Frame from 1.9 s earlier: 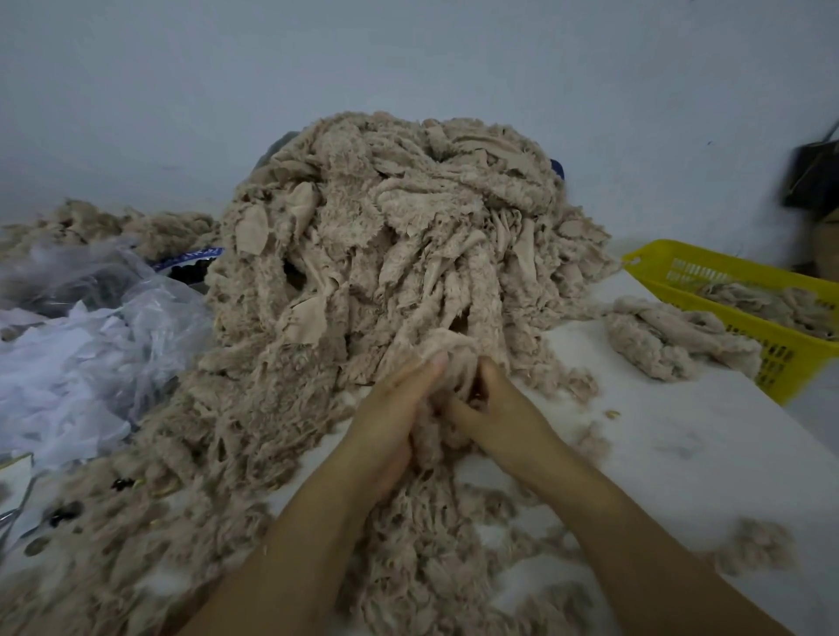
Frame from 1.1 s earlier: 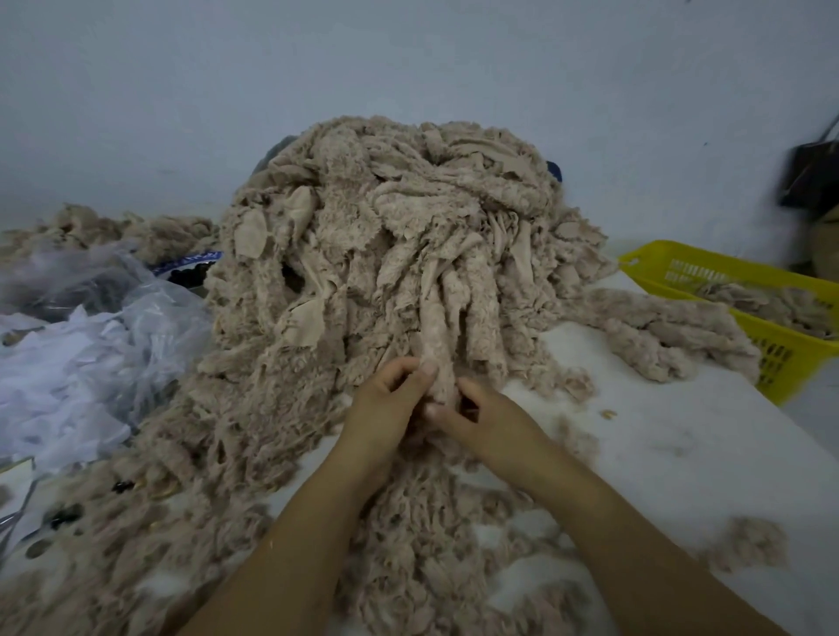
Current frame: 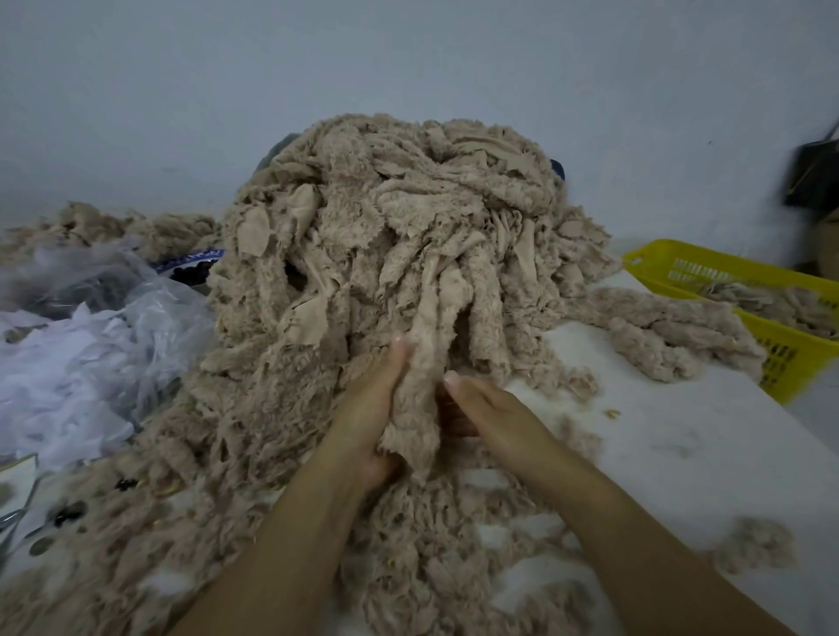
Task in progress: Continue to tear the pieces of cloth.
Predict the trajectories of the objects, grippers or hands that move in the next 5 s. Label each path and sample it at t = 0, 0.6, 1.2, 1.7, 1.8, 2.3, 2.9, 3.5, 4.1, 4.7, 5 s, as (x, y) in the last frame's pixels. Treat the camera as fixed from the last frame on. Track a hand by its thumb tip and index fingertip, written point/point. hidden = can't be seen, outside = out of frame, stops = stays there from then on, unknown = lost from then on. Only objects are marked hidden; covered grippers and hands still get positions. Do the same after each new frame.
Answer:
beige plush fabric piece: (417, 413) (477, 440) (425, 446) (469, 442) (462, 442) (449, 442) (468, 441) (449, 443) (426, 416) (433, 374) (470, 382)
left hand: (416, 341)/(443, 352) (489, 382)/(503, 411) (423, 347)/(441, 352) (479, 377)/(483, 367) (473, 374)/(473, 361) (452, 362)/(470, 362) (452, 357)/(459, 368) (416, 361)/(436, 370) (411, 343)/(443, 364) (377, 339)/(393, 321) (479, 383)/(481, 374)
right hand: (448, 371)/(424, 389) (483, 348)/(463, 359) (414, 427)/(442, 457) (494, 338)/(455, 354) (486, 340)/(446, 360) (466, 355)/(486, 384) (496, 341)/(520, 379) (454, 389)/(470, 399) (507, 331)/(497, 358) (490, 350)/(468, 355) (490, 342)/(468, 336)

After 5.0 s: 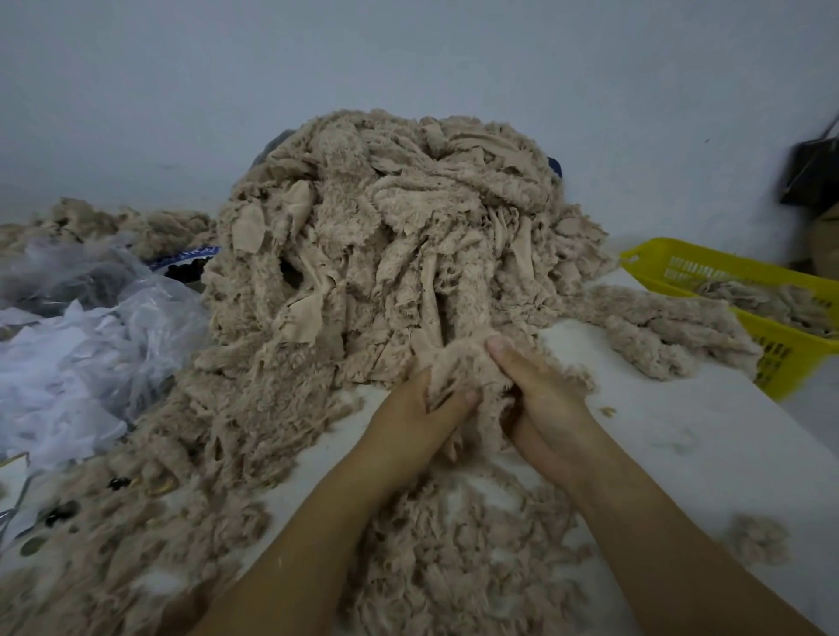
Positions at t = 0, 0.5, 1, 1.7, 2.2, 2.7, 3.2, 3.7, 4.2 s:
beige plush fabric piece: (467, 380) (546, 320) (685, 290) hidden hidden hidden hidden hidden hidden
beige plush fabric piece: hidden hidden (467, 332) (457, 356) (469, 390) (419, 390) (463, 359) (459, 386) (503, 413)
left hand: (476, 382)/(477, 373) (440, 367)/(453, 356) (438, 380)/(456, 376) (460, 373)/(459, 400) (463, 368)/(470, 403) (384, 342)/(382, 358) (474, 392)/(482, 400) (442, 364)/(457, 376) (313, 346)/(330, 347)
right hand: (487, 340)/(465, 334) (556, 309)/(534, 322) (469, 374)/(457, 379) (460, 350)/(440, 382) (482, 349)/(481, 386) (429, 384)/(469, 431) (463, 355)/(466, 390) (458, 377)/(448, 386) (549, 352)/(553, 352)

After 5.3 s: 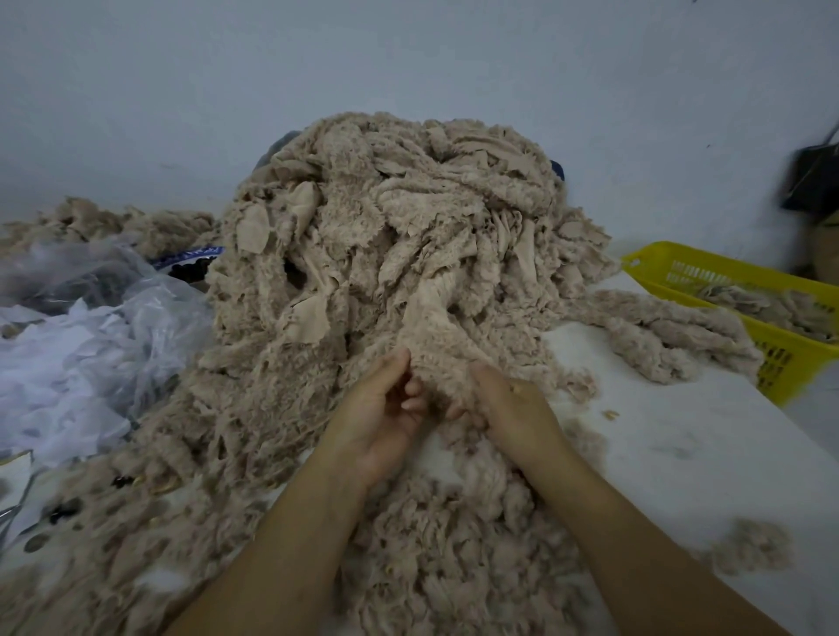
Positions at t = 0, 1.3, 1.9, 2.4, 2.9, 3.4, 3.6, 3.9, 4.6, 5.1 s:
beige plush fabric piece: (452, 380) (466, 401) (471, 416) (472, 404) (464, 391) (453, 390) (456, 390) (461, 395) (406, 410) (408, 376)
left hand: (413, 354)/(411, 357) (466, 368)/(459, 383) (424, 365)/(426, 372) (447, 360)/(451, 371) (403, 346)/(435, 351) (426, 352)/(429, 356) (404, 345)/(412, 351) (368, 341)/(377, 335) (313, 347)/(337, 332) (320, 330)/(352, 318)
right hand: (471, 359)/(459, 421) (469, 350)/(458, 373) (477, 351)/(480, 375) (480, 346)/(483, 372) (472, 346)/(474, 380) (447, 385)/(461, 401) (477, 380)/(480, 394) (483, 377)/(474, 394) (561, 344)/(550, 350) (446, 379)/(446, 397)

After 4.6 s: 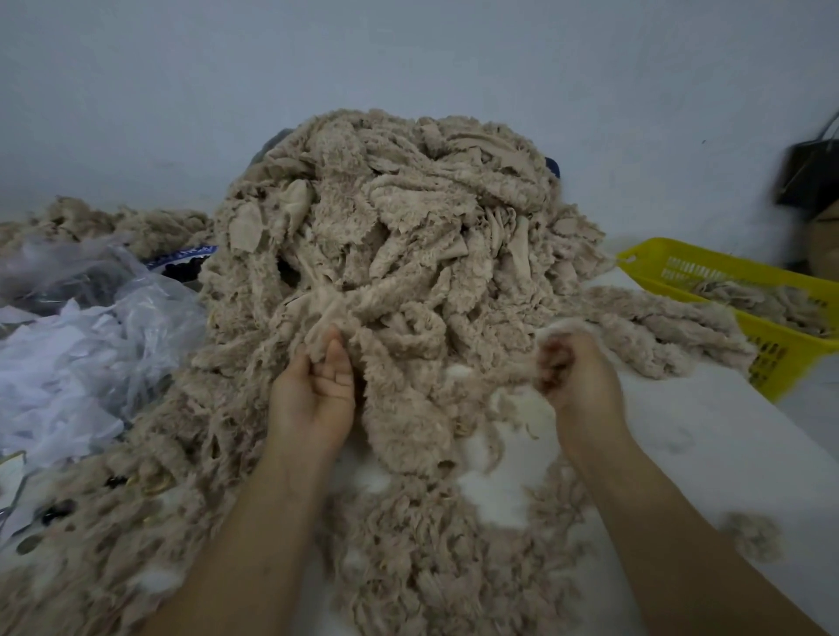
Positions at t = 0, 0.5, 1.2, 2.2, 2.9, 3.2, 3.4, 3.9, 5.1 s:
beige plush fabric piece: (400, 407) (401, 372) (460, 369) (462, 413) (468, 401) (462, 400) (466, 413) (425, 420) (460, 400)
left hand: (306, 345)/(331, 330) (313, 327)/(345, 315) (355, 323)/(368, 327) (464, 370)/(469, 375) (335, 350)/(330, 363) (413, 326)/(444, 358) (472, 378)/(449, 404) (345, 323)/(377, 327) (426, 363)/(434, 375)
right hand: (554, 340)/(542, 346) (440, 376)/(439, 394) (534, 324)/(490, 342) (469, 343)/(453, 377) (503, 338)/(517, 376) (471, 347)/(481, 376) (467, 349)/(473, 381) (555, 334)/(537, 350) (486, 345)/(454, 380)

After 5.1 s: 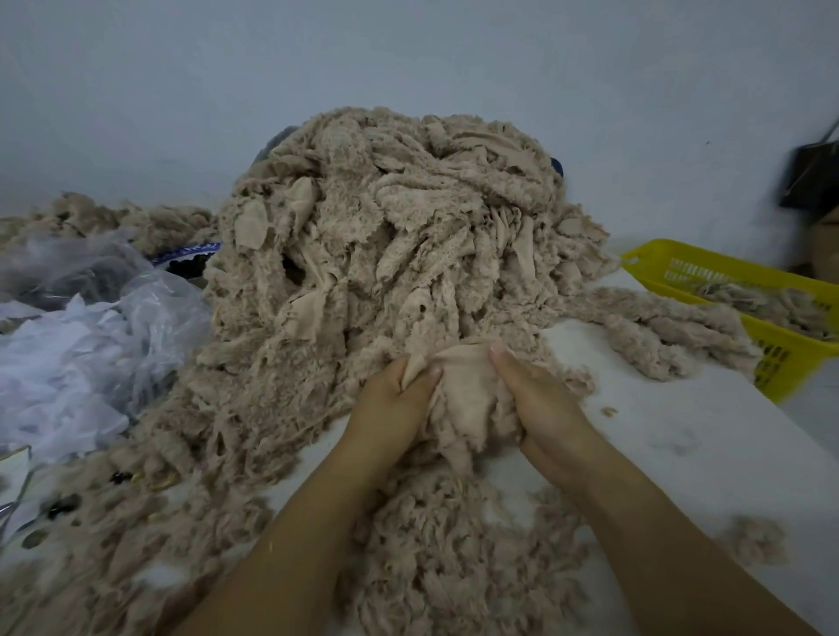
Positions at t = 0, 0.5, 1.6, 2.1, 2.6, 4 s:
beige plush fabric piece: (465, 400) (461, 393) (489, 393) (495, 380) (461, 389) (679, 359)
left hand: (432, 363)/(439, 375) (435, 357)/(455, 350) (481, 381)/(508, 372) (458, 392)/(477, 380) (446, 374)/(450, 368) (457, 368)/(479, 403)
right hand: (493, 345)/(460, 380) (466, 353)/(448, 359) (513, 326)/(486, 350) (554, 344)/(548, 345) (433, 385)/(432, 398) (490, 341)/(478, 347)

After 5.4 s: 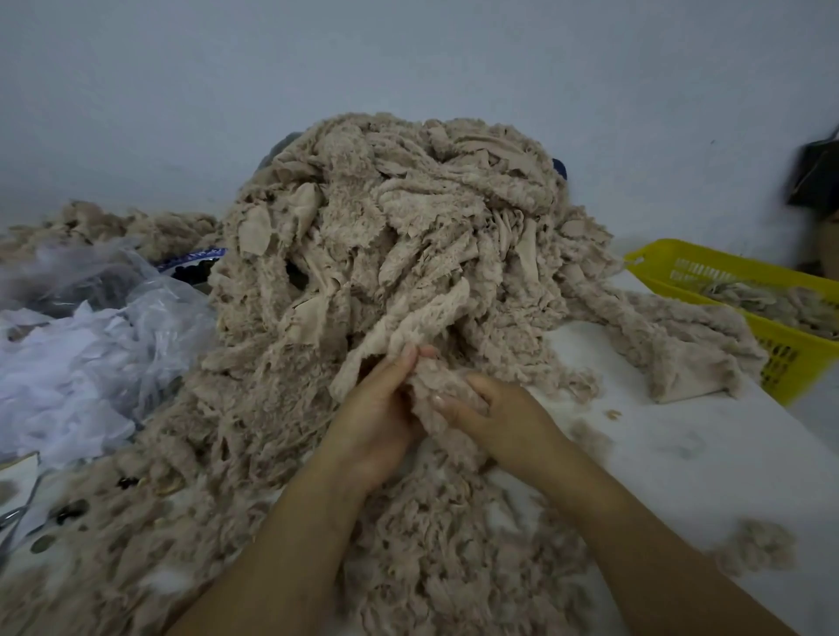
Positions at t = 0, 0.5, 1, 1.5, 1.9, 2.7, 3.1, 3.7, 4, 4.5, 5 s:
beige plush fabric piece: (443, 400) (411, 381) (448, 369) (504, 402) (447, 384) (463, 371) (378, 376) (452, 390) (586, 295) (697, 353) (697, 353)
beige plush fabric piece: hidden hidden hidden (383, 334) (365, 350) (365, 350) (365, 350) (365, 350) (391, 335) (422, 370) (431, 396)
left hand: (420, 346)/(439, 355) (356, 335)/(375, 343) (456, 355)/(480, 370) (318, 344)/(350, 340) (456, 358)/(479, 377) (460, 365)/(460, 374) (332, 324)/(343, 350) (440, 345)/(478, 361) (364, 333)/(371, 323) (385, 341)/(404, 347) (394, 343)/(419, 347)
right hand: (430, 392)/(431, 398) (596, 314)/(570, 360) (461, 364)/(493, 394) (514, 337)/(497, 348) (432, 416)/(441, 432) (521, 350)/(498, 359) (567, 345)/(541, 357) (457, 372)/(445, 382) (601, 302)/(563, 299) (485, 347)/(464, 371) (477, 348)/(462, 356)

